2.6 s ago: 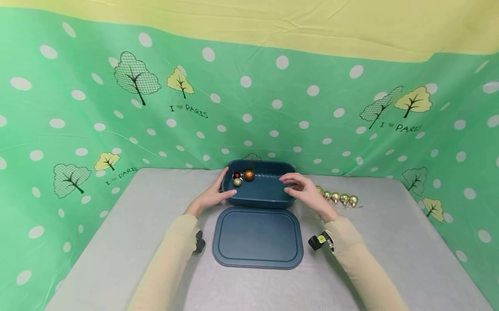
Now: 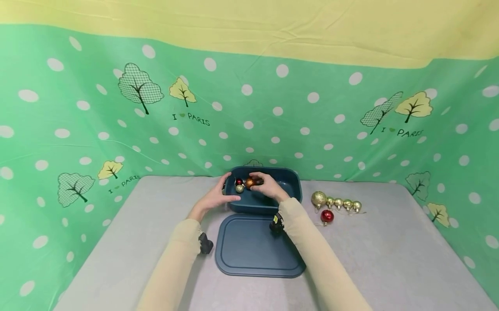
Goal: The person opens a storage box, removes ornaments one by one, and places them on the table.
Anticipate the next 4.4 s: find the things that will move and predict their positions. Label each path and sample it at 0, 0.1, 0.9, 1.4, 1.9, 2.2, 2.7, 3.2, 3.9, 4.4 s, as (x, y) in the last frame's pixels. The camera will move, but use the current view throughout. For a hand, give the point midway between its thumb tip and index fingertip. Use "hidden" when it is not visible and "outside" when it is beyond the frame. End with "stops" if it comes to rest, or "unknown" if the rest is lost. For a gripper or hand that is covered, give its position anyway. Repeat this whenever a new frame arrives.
orange ball ornament: (249, 183) (249, 184) (249, 187) (249, 186) (257, 189) (264, 191) (281, 199) (301, 206) (332, 209) (339, 208)
right hand: (247, 182) (247, 183) (246, 188) (246, 186) (254, 188) (262, 191) (280, 198) (301, 206) (334, 210) (342, 209)

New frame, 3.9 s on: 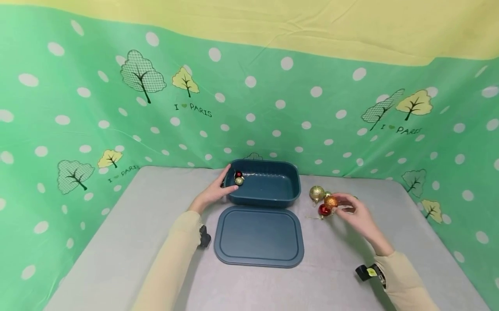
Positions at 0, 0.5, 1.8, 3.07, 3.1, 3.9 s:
right hand: (332, 204) (339, 203) (334, 212) (311, 194) (309, 194) (282, 188)

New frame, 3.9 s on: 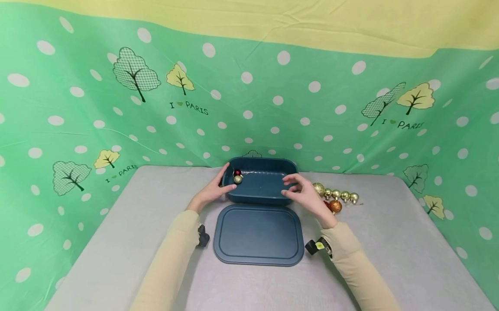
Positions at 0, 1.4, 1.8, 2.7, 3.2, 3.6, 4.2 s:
right hand: (281, 187) (247, 182) (237, 182) (232, 179) (230, 184) stops

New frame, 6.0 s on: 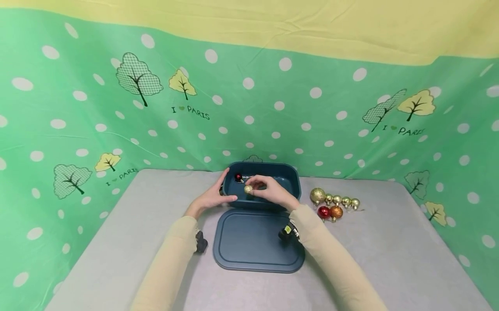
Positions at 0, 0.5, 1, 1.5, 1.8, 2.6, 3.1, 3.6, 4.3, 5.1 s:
small gold glitter ornament: (248, 189) (257, 196) (274, 202) (291, 208) (300, 211) (329, 215) (348, 213) (352, 214) (347, 218) (347, 217)
right hand: (244, 190) (254, 196) (272, 203) (289, 209) (299, 213) (329, 217) (348, 214) (353, 216) (347, 218) (352, 210)

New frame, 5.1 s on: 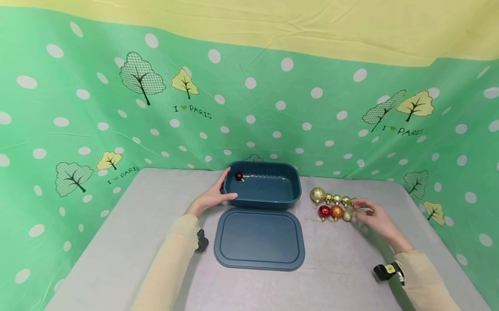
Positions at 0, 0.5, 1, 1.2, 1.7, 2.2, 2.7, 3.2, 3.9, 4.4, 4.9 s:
small dark red ornament: (239, 176) (239, 176) (239, 176) (239, 176) (239, 176) (239, 176) (239, 176) (239, 175) (237, 180) (234, 188) (233, 187)
right hand: (352, 209) (329, 201) (300, 193) (294, 188) (274, 183) (255, 178) (242, 179) (236, 176) (235, 181) (231, 189) (229, 188)

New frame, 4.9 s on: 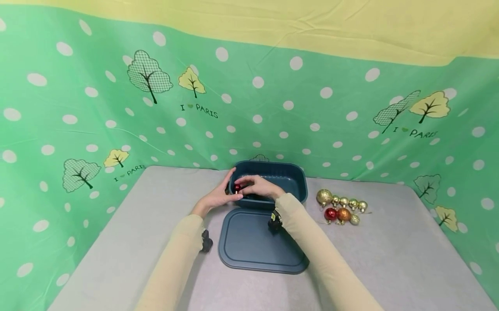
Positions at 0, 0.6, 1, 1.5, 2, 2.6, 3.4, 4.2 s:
small dark red ornament: (238, 187) (240, 184) (240, 184) (248, 180) (259, 188) (273, 196) (303, 201) (329, 204)
right hand: (234, 188) (235, 186) (237, 184) (245, 181) (256, 188) (270, 197) (301, 202) (329, 205)

